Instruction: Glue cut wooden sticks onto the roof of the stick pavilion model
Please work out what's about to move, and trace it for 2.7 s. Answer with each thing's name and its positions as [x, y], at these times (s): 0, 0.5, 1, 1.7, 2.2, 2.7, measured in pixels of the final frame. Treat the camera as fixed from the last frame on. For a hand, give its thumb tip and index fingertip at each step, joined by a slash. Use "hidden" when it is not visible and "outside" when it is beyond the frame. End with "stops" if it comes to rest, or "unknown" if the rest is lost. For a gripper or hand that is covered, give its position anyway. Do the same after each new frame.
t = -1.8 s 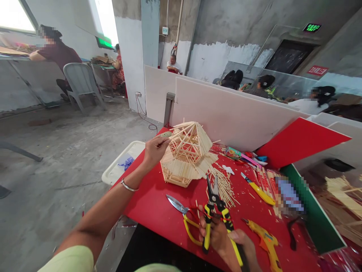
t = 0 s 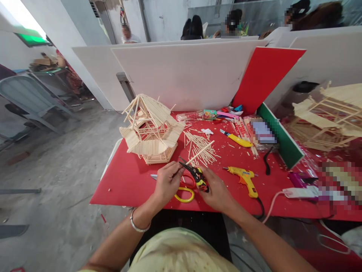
yellow and black snips: [198, 177] [199, 178] [196, 177] [207, 182] [204, 196] [212, 183]
thin wooden stick: [197, 154] [198, 155] [196, 155] [181, 162] [186, 163] [178, 166]
left hand: [183, 168]/[184, 176] [186, 170]/[187, 177] [182, 168]/[184, 176] [185, 163]/[186, 161] [190, 165]/[191, 159] [181, 169]/[184, 165]
right hand: [199, 186]/[196, 167] [202, 188]/[197, 168] [198, 188]/[194, 169] [208, 199]/[196, 185] [214, 218]/[197, 205] [212, 190]/[218, 177]

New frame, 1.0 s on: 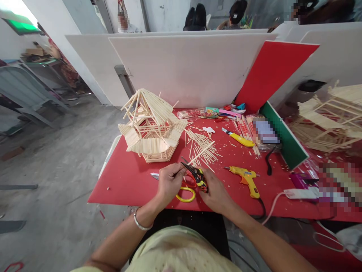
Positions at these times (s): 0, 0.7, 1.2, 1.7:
yellow and black snips: [198, 177] [209, 183] [207, 197] [214, 183]
thin wooden stick: [199, 155] [183, 161] [187, 163] [179, 165]
left hand: [184, 168]/[186, 176] [186, 162]/[187, 160] [192, 164]/[193, 158] [183, 169]/[185, 165]
right hand: [200, 188]/[195, 168] [211, 200]/[198, 185] [218, 221]/[199, 206] [213, 190]/[219, 177]

